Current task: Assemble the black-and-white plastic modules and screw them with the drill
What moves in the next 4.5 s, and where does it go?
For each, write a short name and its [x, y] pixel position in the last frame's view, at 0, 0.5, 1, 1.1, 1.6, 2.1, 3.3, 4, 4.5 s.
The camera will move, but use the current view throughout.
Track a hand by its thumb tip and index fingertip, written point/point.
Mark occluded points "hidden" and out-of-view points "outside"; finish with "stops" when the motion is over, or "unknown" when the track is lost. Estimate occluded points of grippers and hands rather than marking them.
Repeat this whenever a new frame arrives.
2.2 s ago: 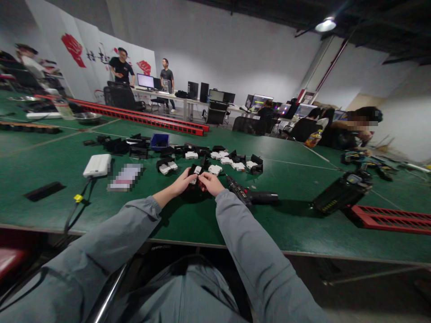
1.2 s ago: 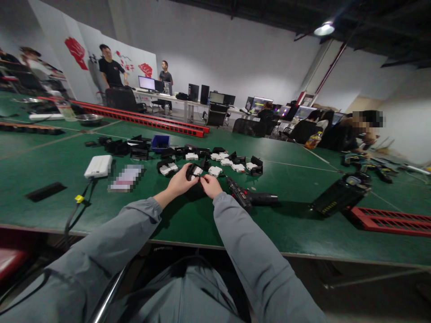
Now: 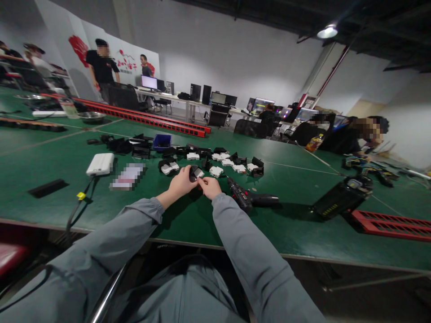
assembled black-and-white module: [196, 173] [192, 169] stops
black cordless drill: [249, 197] [249, 197] [240, 196] [240, 197] [238, 197] [233, 192] [248, 191] [244, 191] [244, 190]
left hand: [198, 180]/[192, 166] [197, 174]/[190, 167] stops
right hand: [197, 179]/[199, 186] [210, 173]/[210, 173] [246, 198]/[245, 189] [245, 204]/[243, 189] [241, 217]/[237, 183] [229, 206]/[236, 177] [270, 177]/[240, 178] [267, 177]/[237, 181] [268, 177]/[237, 179]

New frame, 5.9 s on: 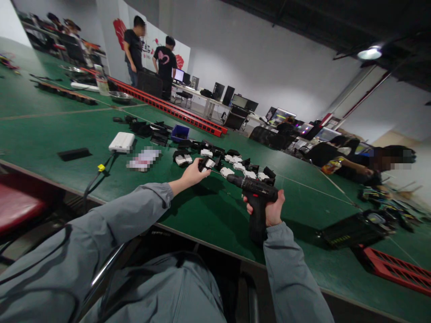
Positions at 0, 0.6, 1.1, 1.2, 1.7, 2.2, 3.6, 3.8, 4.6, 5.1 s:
black cordless drill: [257, 198] [256, 199] [256, 199] [256, 199] [255, 199] [256, 198] [257, 199] [257, 199] [261, 190] [248, 199]
right hand: [283, 190]/[250, 186] [283, 191]/[249, 186] [283, 190]/[250, 186] [283, 190]/[249, 186] [281, 190]/[248, 187] [281, 189]/[249, 185] [283, 191]/[252, 186] [283, 191]/[253, 187] [254, 201]/[263, 181] [242, 211]/[248, 189]

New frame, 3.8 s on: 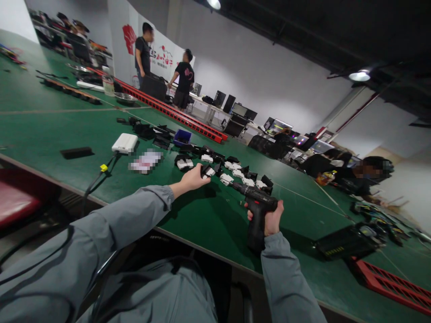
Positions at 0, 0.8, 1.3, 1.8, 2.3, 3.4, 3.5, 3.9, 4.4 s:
black cordless drill: [258, 207] [259, 197] [245, 206] [244, 205] [244, 204] [260, 214] stops
left hand: [209, 179]/[203, 168] [209, 180]/[203, 169] [210, 181]/[205, 170] [208, 184]/[206, 169] [204, 181]/[206, 166] [201, 180]/[204, 165] [201, 181]/[205, 165] [210, 190]/[219, 180] [208, 184]/[210, 186]
right hand: [282, 200]/[253, 195] [253, 209]/[262, 190] [241, 218]/[247, 196] [239, 215]/[247, 197] [243, 208]/[246, 196] [227, 185]/[231, 177] [228, 186]/[231, 178] [231, 190]/[230, 187] [209, 195]/[208, 193]

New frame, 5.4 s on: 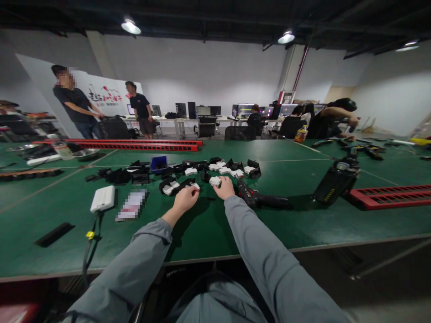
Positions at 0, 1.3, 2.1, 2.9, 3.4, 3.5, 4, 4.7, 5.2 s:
white plastic module: [215, 181] [222, 184] [218, 186] [211, 192] [210, 194] [209, 195] [218, 185] [211, 192] [210, 194]
black plastic bracket: [205, 176] [209, 169] [205, 189] [198, 192] stops
left hand: [197, 193]/[199, 194] [208, 173]/[206, 173] [202, 189]/[202, 191] [198, 186]/[200, 184] [198, 186]/[198, 183] [198, 185]/[196, 183] [196, 185]/[196, 183] [192, 184]/[194, 184] [196, 183]/[197, 183]
right hand: [215, 185]/[218, 178] [225, 176]/[218, 180] [215, 185]/[213, 182] [208, 196]/[209, 184] [204, 203]/[207, 184] [204, 202]/[207, 184] [218, 188]/[216, 177] [206, 198]/[210, 182] [205, 201]/[208, 186]

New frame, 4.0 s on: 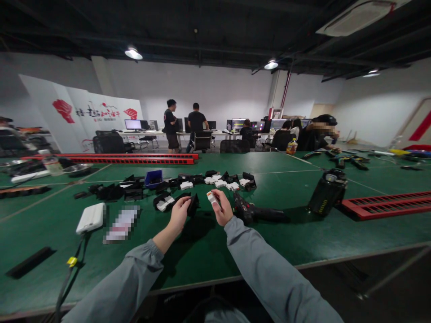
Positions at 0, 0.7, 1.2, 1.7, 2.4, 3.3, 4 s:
white plastic module: [213, 200] [206, 207] [205, 209] [211, 205] [208, 210] [212, 205] [215, 216]
right hand: [213, 203]/[212, 192] [202, 214]/[206, 197] [201, 217]/[203, 201] [215, 194]/[205, 202] [210, 199]/[203, 208] [217, 195]/[206, 199] [214, 200]/[211, 216]

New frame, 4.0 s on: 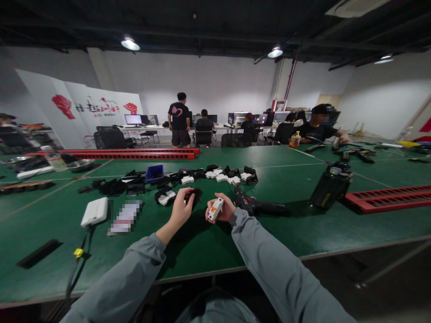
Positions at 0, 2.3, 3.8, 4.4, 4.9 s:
white plastic module: [215, 209] [212, 201] [209, 197] stops
black plastic bracket: [193, 197] [199, 205] [182, 194] [186, 189] [187, 189]
left hand: [194, 195]/[194, 190] [204, 207]/[206, 200] [187, 197]/[178, 191] [185, 196]/[183, 187] [185, 195]/[184, 183]

